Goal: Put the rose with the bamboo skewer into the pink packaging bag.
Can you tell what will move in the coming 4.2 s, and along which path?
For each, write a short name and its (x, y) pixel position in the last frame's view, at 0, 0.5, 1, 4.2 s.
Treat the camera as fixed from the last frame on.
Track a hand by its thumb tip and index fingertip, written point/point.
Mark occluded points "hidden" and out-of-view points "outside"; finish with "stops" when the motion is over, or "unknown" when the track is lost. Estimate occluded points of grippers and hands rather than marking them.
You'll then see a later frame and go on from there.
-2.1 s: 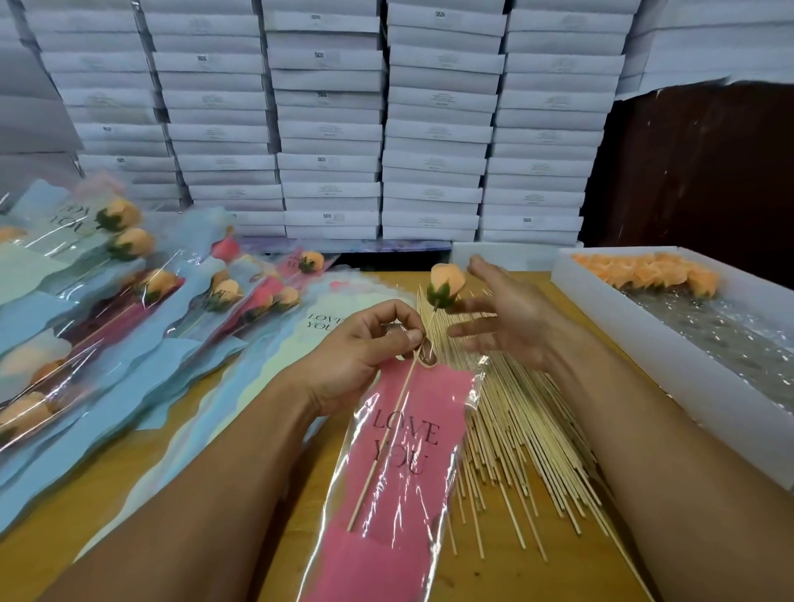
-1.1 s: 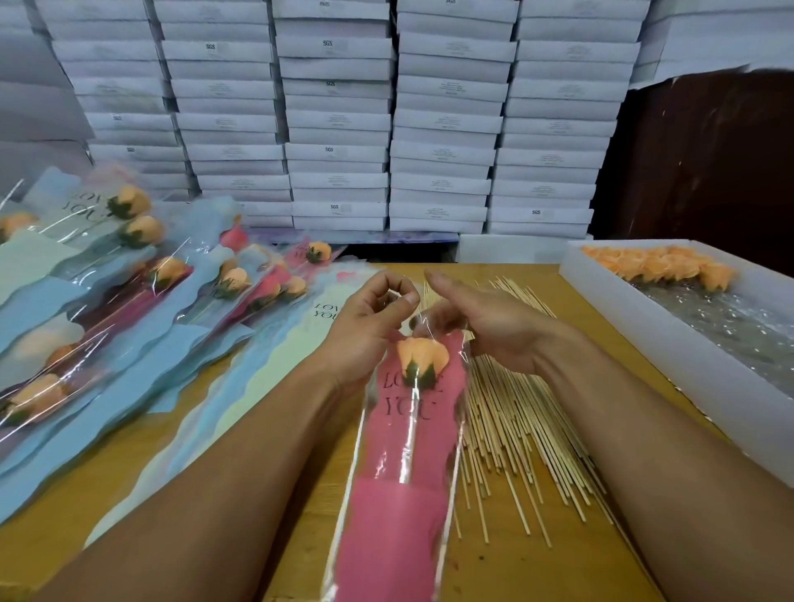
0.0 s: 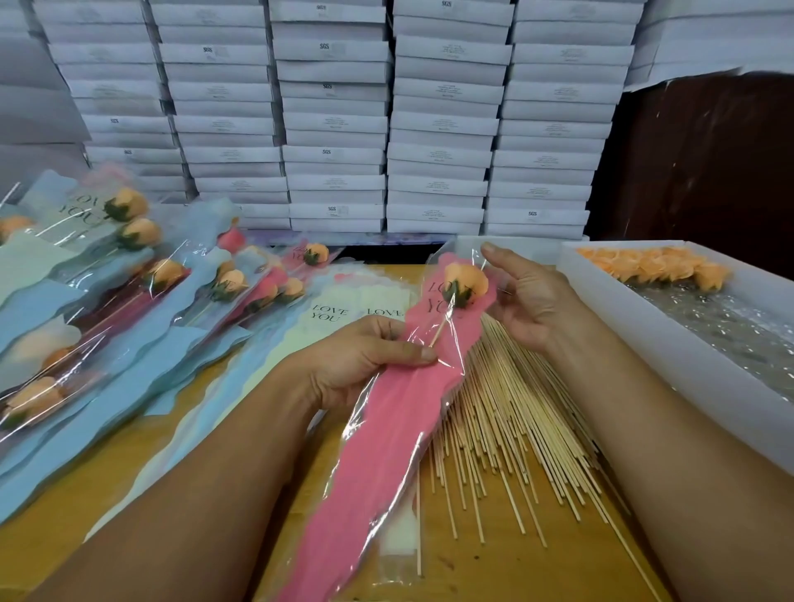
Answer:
orange rose on bamboo skewer: (463, 284) (386, 249) (418, 232) (65, 177)
pink packaging bag: (391, 428) (396, 413) (405, 388) outside
left hand: (434, 364)/(441, 365) (402, 308)/(404, 316) (389, 274)/(400, 301) (102, 237)/(47, 212)
right hand: (473, 253)/(477, 259) (401, 355)/(416, 380) (396, 337)/(396, 342) (409, 308)/(405, 325)

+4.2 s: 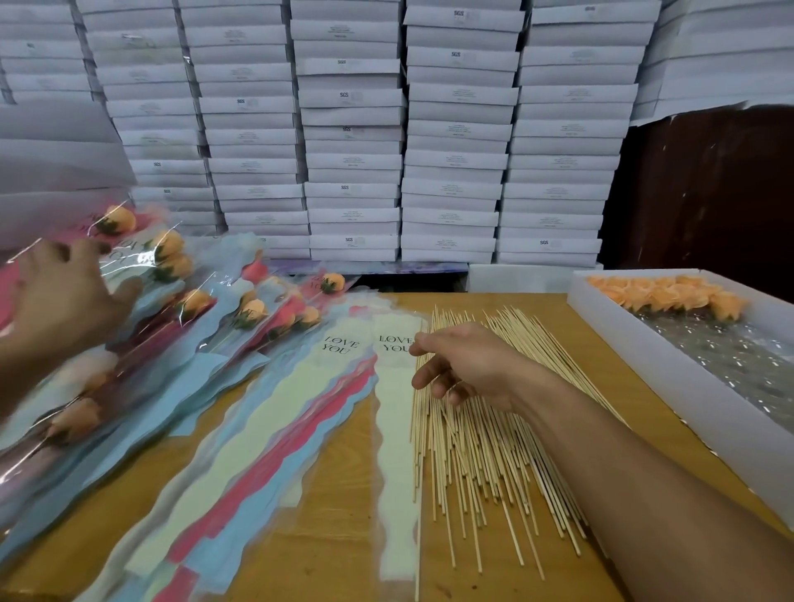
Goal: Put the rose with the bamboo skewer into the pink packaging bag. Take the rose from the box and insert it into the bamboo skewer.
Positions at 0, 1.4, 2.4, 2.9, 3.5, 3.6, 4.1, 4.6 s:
orange rose on bamboo skewer: (115, 221) (128, 232) stops
pink packaging bag: (15, 283) (125, 264) stops
orange rose head: hidden hidden hidden hidden (513, 287) (496, 303) (467, 318) (466, 315)
left hand: (142, 272)/(98, 250) (453, 336)/(448, 335) (478, 341)/(472, 333) (481, 343)/(476, 335) (500, 344)/(476, 314) (504, 343)/(481, 313) (476, 330)/(470, 348) (473, 323)/(461, 349)
right hand: (416, 337)/(412, 353) (482, 353)/(489, 365) (628, 294)/(616, 284) (608, 296)/(630, 288) (497, 295)/(510, 288) (484, 310)/(497, 305) (512, 334)/(522, 358) (510, 370)/(523, 372)

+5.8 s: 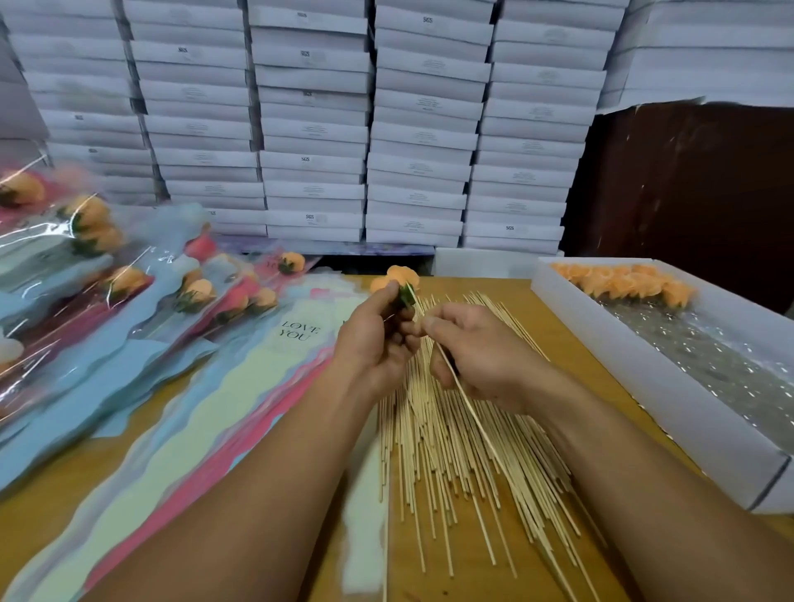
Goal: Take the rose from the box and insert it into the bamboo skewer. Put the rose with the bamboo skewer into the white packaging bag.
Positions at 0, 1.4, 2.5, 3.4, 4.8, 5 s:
orange rose head: (399, 284) (390, 271) (392, 288) (423, 298) (465, 280) (462, 276)
bamboo skewer: (484, 432) (483, 434) (478, 447) (514, 443) (494, 426) (498, 425)
white packaging bag: (192, 428) (192, 428) (192, 428) (208, 427) (387, 485) (433, 462)
left hand: (400, 288)/(411, 302) (391, 276)/(400, 282) (397, 294)/(400, 303) (295, 340)/(271, 360) (431, 377)/(414, 395) (457, 355)/(413, 336)
right hand: (422, 317)/(409, 333) (419, 326)/(387, 292) (407, 337)/(394, 303) (442, 326)/(431, 322) (428, 331)/(441, 325) (425, 335)/(435, 319)

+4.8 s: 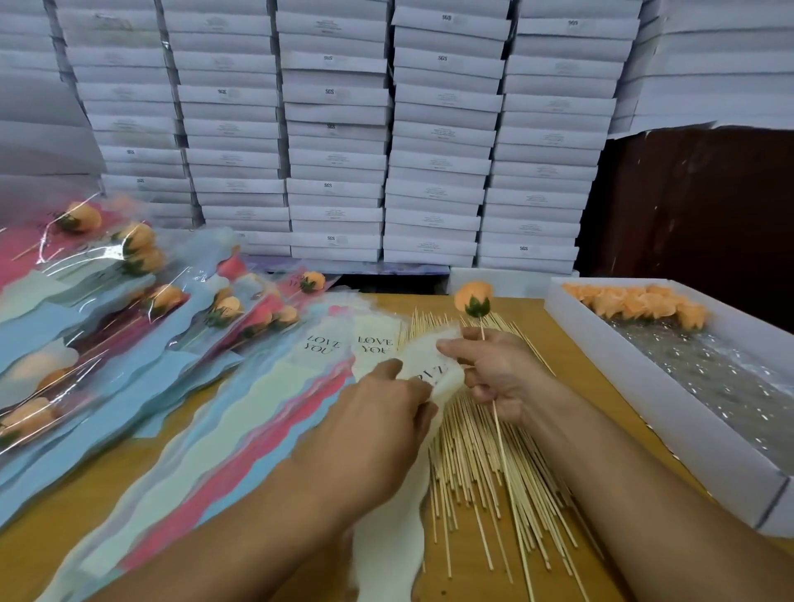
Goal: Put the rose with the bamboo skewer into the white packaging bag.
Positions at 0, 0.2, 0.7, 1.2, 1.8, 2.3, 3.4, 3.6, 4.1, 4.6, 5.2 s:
orange rose head: (473, 299) (470, 295) (457, 288) (463, 285) (468, 301) (458, 311) (511, 197) (501, 204) (459, 251) (428, 283) (443, 296)
bamboo skewer: (500, 441) (504, 439) (506, 430) (516, 433) (520, 440) (522, 446) (461, 312) (457, 319) (433, 368) (410, 395) (413, 437)
white packaging bag: (397, 496) (445, 475) (388, 452) (431, 464) (442, 479) (459, 489) (368, 490) (369, 487) (401, 477) (388, 472) (388, 490)
left hand: (436, 390)/(421, 407) (459, 369)/(421, 352) (412, 328)/(406, 351) (405, 328)/(387, 311) (397, 334)/(394, 332) (400, 333)/(398, 334) (431, 387)/(440, 381) (431, 380)/(442, 376) (430, 362)/(432, 357) (424, 338)/(432, 347) (440, 354)/(437, 367)
right hand: (437, 347)/(451, 342) (434, 351)/(444, 336) (430, 352)/(441, 335) (434, 344)/(445, 339) (433, 364)/(452, 352) (429, 371)/(450, 360) (497, 232)/(478, 238) (489, 241)/(471, 247) (442, 288)/(425, 300) (419, 316)/(395, 325) (452, 298)/(443, 295)

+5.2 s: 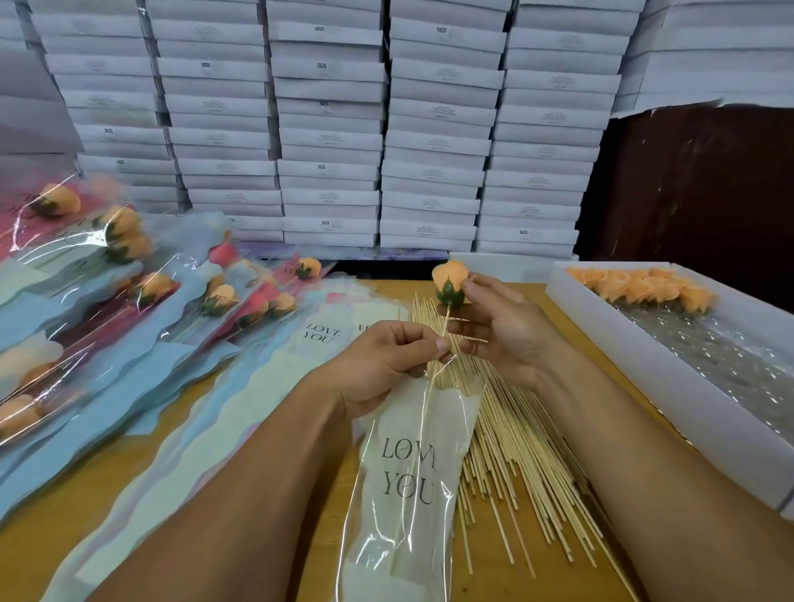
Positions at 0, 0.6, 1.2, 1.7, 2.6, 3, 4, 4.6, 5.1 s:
orange rose head: (450, 282) (422, 334) (411, 394) (464, 349) (426, 237) (416, 208) hidden hidden hidden
bamboo skewer: (422, 428) (425, 455) (405, 483) (453, 387) (422, 272) (405, 252) hidden hidden hidden
white packaging bag: (409, 490) (424, 486) (406, 505) (408, 464) (380, 392) (373, 380) hidden hidden hidden
left hand: (450, 342)/(447, 356) (411, 286)/(411, 307) (409, 283)/(405, 317) (410, 298)/(425, 349) (406, 361)/(387, 348) (386, 371)/(374, 369) unknown
right hand: (460, 284)/(450, 280) (434, 303)/(417, 323) (396, 361)/(404, 376) (461, 325)/(462, 307) (444, 292)/(423, 340) (381, 335)/(385, 343) unknown

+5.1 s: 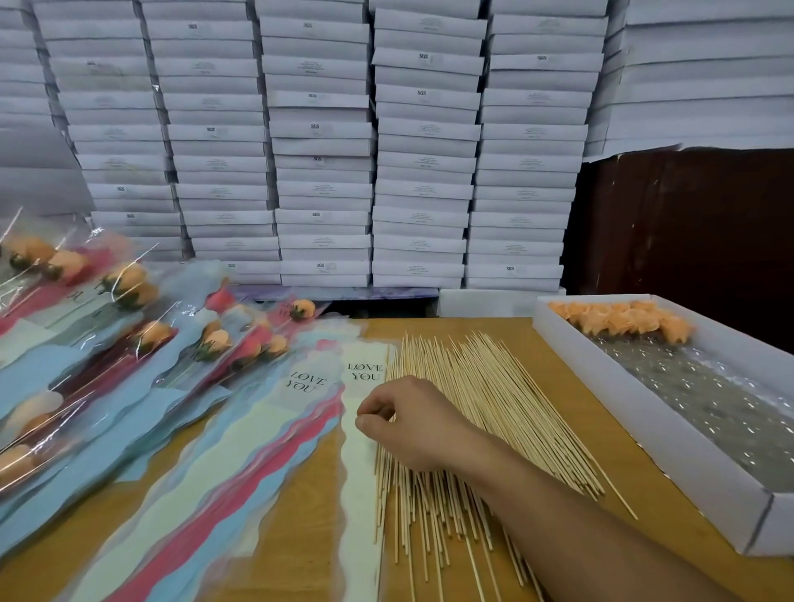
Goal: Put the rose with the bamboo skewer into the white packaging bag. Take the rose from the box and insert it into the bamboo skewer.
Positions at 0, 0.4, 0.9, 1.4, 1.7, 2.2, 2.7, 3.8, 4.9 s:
orange rose head: hidden hidden hidden hidden hidden hidden hidden (435, 354) (394, 332)

